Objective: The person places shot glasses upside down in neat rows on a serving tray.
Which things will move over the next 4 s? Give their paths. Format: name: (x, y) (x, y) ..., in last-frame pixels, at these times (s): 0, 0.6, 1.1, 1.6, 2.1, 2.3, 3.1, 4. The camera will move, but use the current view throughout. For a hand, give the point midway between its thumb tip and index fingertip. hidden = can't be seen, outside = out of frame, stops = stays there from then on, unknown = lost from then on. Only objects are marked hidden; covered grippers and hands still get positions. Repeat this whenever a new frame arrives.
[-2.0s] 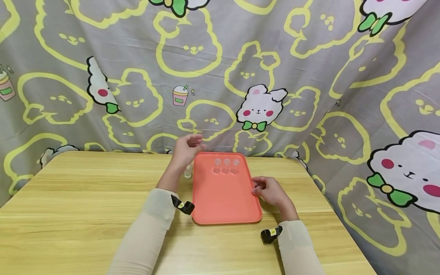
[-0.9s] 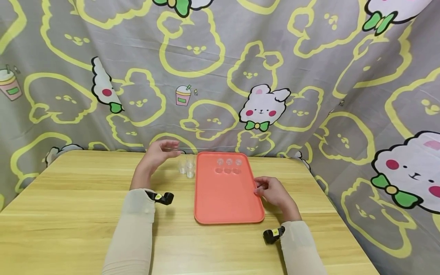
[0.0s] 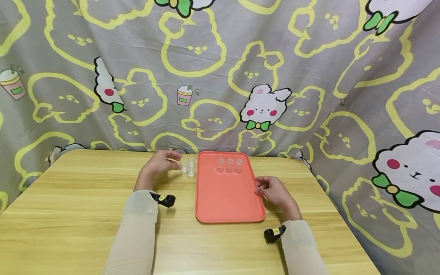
clear shot glass: (184, 166) (183, 166) (183, 166) (180, 158) (176, 145) (179, 141) (192, 137) (223, 145)
left hand: (180, 163) (184, 166) (184, 167) (181, 159) (177, 144) (180, 140) (195, 138) (227, 147)

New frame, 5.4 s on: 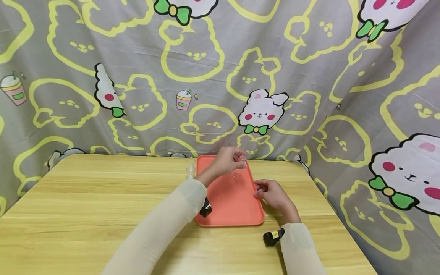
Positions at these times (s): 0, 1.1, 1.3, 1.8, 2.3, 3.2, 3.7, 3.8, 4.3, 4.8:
clear shot glass: (242, 160) (241, 173) (241, 175) stops
left hand: (248, 162) (242, 174) (242, 174) (241, 174) (242, 173) (220, 155) (200, 153) (197, 153) (189, 156) (188, 159)

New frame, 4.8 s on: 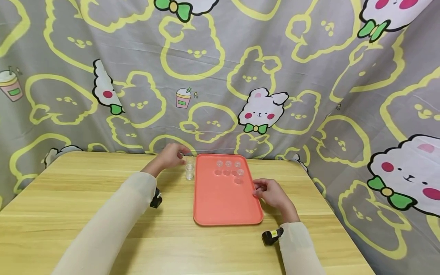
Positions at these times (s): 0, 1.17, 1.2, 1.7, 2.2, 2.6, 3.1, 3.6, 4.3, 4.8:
clear shot glass: (190, 163) (190, 162) (190, 162) (189, 160) (189, 150) (192, 147) (199, 144) (209, 144) (223, 151) (228, 159)
left hand: (187, 158) (190, 164) (190, 164) (190, 158) (190, 149) (194, 144) (202, 142) (211, 143) (224, 151) (231, 161)

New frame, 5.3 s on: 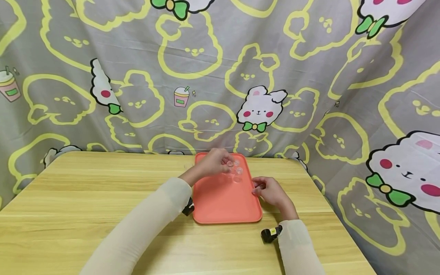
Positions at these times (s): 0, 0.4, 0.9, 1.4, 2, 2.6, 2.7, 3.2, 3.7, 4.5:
left hand: (232, 167) (231, 171) (231, 173) (231, 173) (232, 171) (221, 164) (218, 164) (205, 163) (194, 166) (191, 172)

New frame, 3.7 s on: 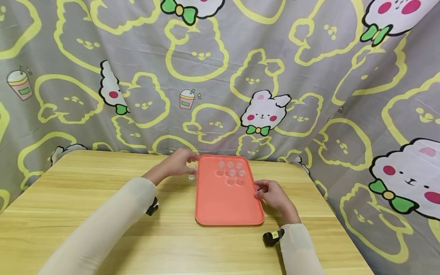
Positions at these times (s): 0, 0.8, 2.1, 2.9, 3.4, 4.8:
clear shot glass: (192, 173) (192, 172) (193, 167) (205, 159) (211, 159) (221, 171)
left hand: (198, 167) (195, 173) (194, 172) (206, 162) (209, 159) (225, 170)

